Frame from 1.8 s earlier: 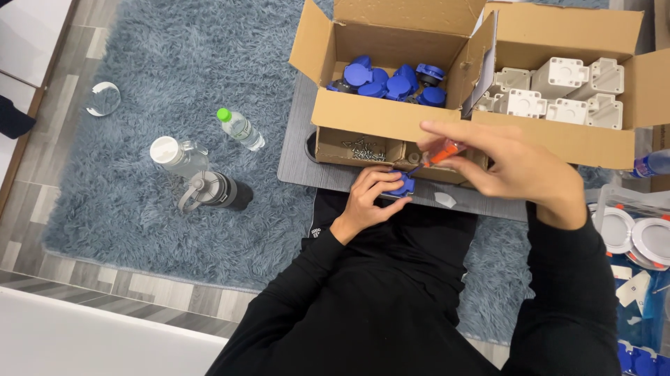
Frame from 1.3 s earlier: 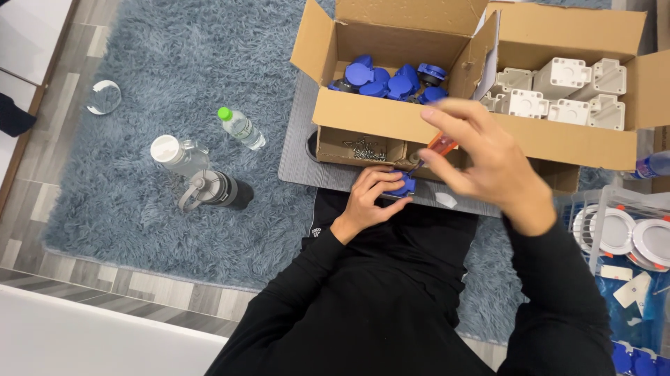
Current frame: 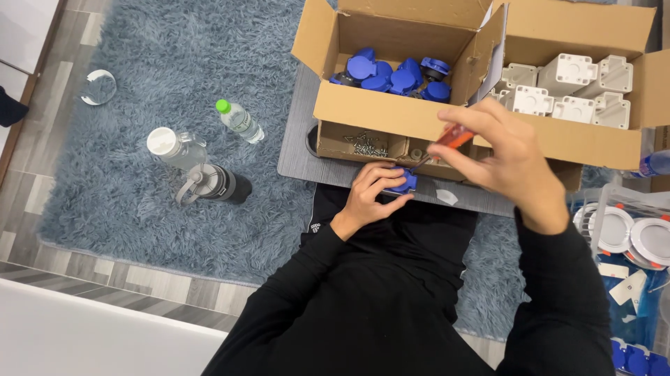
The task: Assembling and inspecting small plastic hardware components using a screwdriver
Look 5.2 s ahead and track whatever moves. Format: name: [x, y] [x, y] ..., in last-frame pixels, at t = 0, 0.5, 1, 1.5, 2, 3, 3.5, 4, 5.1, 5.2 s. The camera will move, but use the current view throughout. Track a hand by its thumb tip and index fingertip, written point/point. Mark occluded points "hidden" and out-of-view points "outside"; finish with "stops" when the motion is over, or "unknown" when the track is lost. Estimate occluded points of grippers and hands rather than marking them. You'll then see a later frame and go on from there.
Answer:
orange-handled screwdriver: [446, 143] [447, 145] [448, 145] [471, 148] [422, 149] [486, 162] [493, 159] [493, 158] [490, 168] [491, 168]
left hand: [412, 194]/[404, 181] [412, 194]/[403, 182] [412, 194]/[403, 182] [412, 194]/[403, 182] [412, 194]/[405, 181] [389, 153]/[378, 132] [379, 140]/[386, 132] [381, 139]/[387, 129] [384, 140]/[389, 136] [384, 140]/[389, 136]
right hand: [433, 148]/[442, 113] [448, 155]/[439, 112] [429, 141]/[452, 106] [470, 149]/[517, 114] [413, 152]/[427, 139] [508, 169]/[548, 166] [520, 165]/[560, 163] [518, 163]/[559, 161] [509, 182]/[557, 175] [508, 183]/[558, 176]

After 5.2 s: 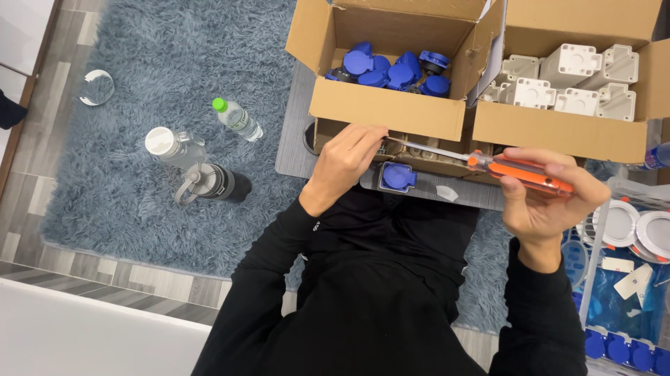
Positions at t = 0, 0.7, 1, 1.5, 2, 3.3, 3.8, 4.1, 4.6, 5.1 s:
orange-handled screwdriver: [488, 163] [498, 178] [502, 182] [495, 185] [462, 175] [443, 175] [443, 180] [443, 182] [440, 176] [435, 172]
small metal screw: [386, 136] [403, 166] [406, 174] [412, 190] hidden hidden hidden hidden hidden hidden
left hand: [380, 136]/[385, 132] [389, 163]/[399, 160] [409, 193]/[412, 182] [424, 209]/[415, 177] [411, 193]/[404, 174] stops
right hand: [506, 178]/[557, 171] [497, 188]/[565, 165] [502, 190]/[571, 161] [503, 186]/[552, 158] [463, 184]/[496, 149] [444, 188]/[446, 150] [431, 183]/[441, 145] [454, 197]/[438, 153] [406, 185]/[438, 146] [430, 187]/[426, 147]

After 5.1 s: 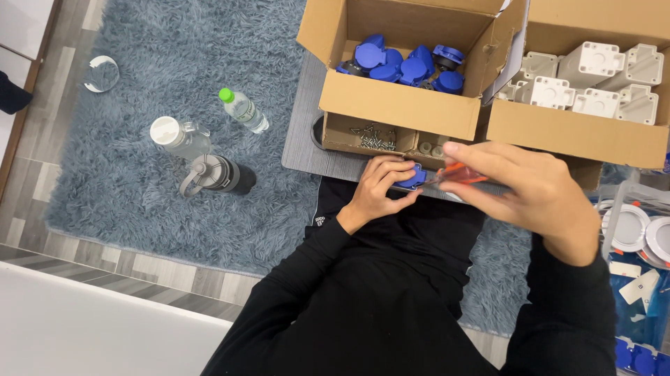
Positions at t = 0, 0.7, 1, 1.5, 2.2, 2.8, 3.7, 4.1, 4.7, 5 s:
orange-handled screwdriver: [454, 173] [455, 178] [451, 178] [452, 176] [453, 176] [477, 163] [450, 156] [474, 173] [473, 191] [473, 190]
small metal screw: hidden hidden hidden hidden hidden hidden hidden [382, 136] [373, 163] [371, 163]
left hand: [421, 188]/[412, 175] [421, 188]/[412, 175] [418, 187]/[412, 175] [421, 187]/[413, 174] [422, 189]/[412, 174] [422, 187]/[412, 175] [420, 189]/[416, 172] [383, 166]/[369, 145] [369, 163]/[372, 159] [366, 164]/[367, 161]
right hand: [448, 188]/[447, 148] [461, 194]/[448, 146] [424, 192]/[447, 150] [459, 188]/[438, 145] [432, 175]/[462, 148] [494, 174]/[538, 162] [452, 163]/[479, 158] [505, 186]/[534, 187] [514, 205]/[541, 203] [515, 203]/[543, 201]

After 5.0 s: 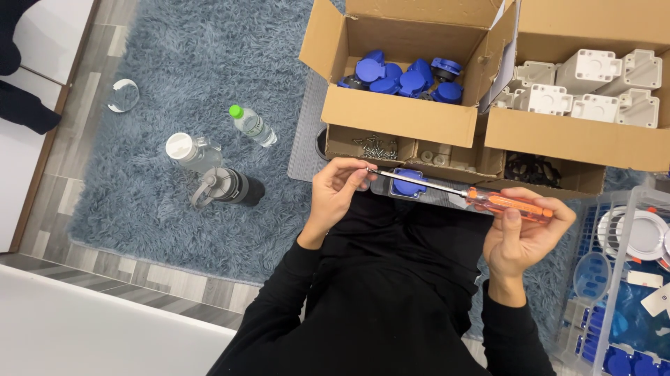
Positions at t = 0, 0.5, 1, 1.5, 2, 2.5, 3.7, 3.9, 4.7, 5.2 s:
orange-handled screwdriver: [471, 194] [469, 195] [462, 204] [417, 216] [359, 187] [368, 168] [389, 171] stops
small metal screw: [370, 170] [369, 171] [369, 196] [371, 203] [372, 214] hidden hidden hidden hidden hidden
left hand: [365, 171]/[366, 168] [367, 173]/[369, 168] [368, 190]/[368, 182] [417, 227]/[420, 199] [374, 202]/[355, 160] [375, 179]/[356, 147] [400, 177]/[406, 151] [391, 165]/[411, 145] [403, 178]/[412, 146] [401, 178]/[411, 149]
right hand: [513, 207]/[541, 204] [509, 209]/[538, 207] [493, 209]/[525, 194] [403, 219]/[421, 194] [402, 204]/[417, 182] stops

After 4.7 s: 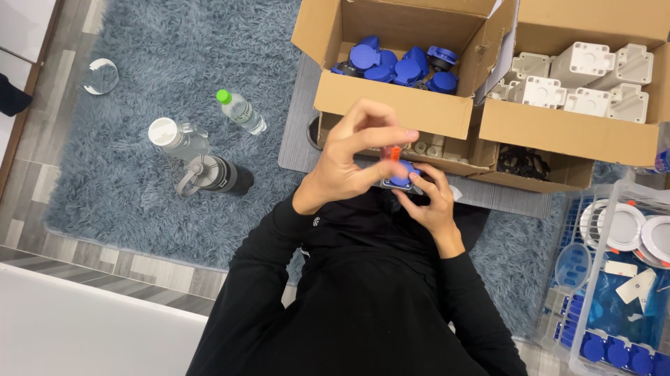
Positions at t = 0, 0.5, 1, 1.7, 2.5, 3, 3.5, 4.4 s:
left hand: [403, 163]/[414, 130] [401, 163]/[412, 133] [399, 162]/[414, 131] [387, 145]/[410, 122] [397, 161]/[403, 126] [392, 160]/[405, 123] [393, 169]/[406, 130] [399, 159]/[411, 128]

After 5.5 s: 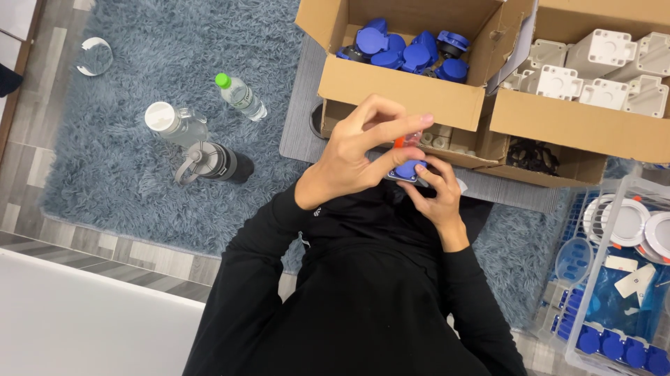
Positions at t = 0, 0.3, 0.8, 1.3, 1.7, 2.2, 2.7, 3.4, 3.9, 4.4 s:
orange-handled screwdriver: [405, 141] [405, 159] [359, 144] [336, 117] [344, 118] [327, 136] [346, 162] [352, 165] [341, 159] [321, 129]
left hand: [421, 155]/[427, 118] [410, 163]/[430, 141] [384, 165]/[386, 143] [353, 123]/[328, 104] [357, 118]/[330, 106] [341, 149]/[271, 136] [343, 178]/[270, 132] [354, 182]/[292, 131] [345, 171]/[279, 119] [339, 143]/[263, 84]
right hand: [400, 180]/[416, 165] [401, 181]/[416, 164] [403, 180]/[416, 165] [402, 181]/[418, 168] [402, 182]/[417, 169] [403, 179]/[417, 165] [426, 189]/[428, 169] [429, 192]/[432, 184] [416, 189]/[422, 182] [383, 176]/[389, 172]

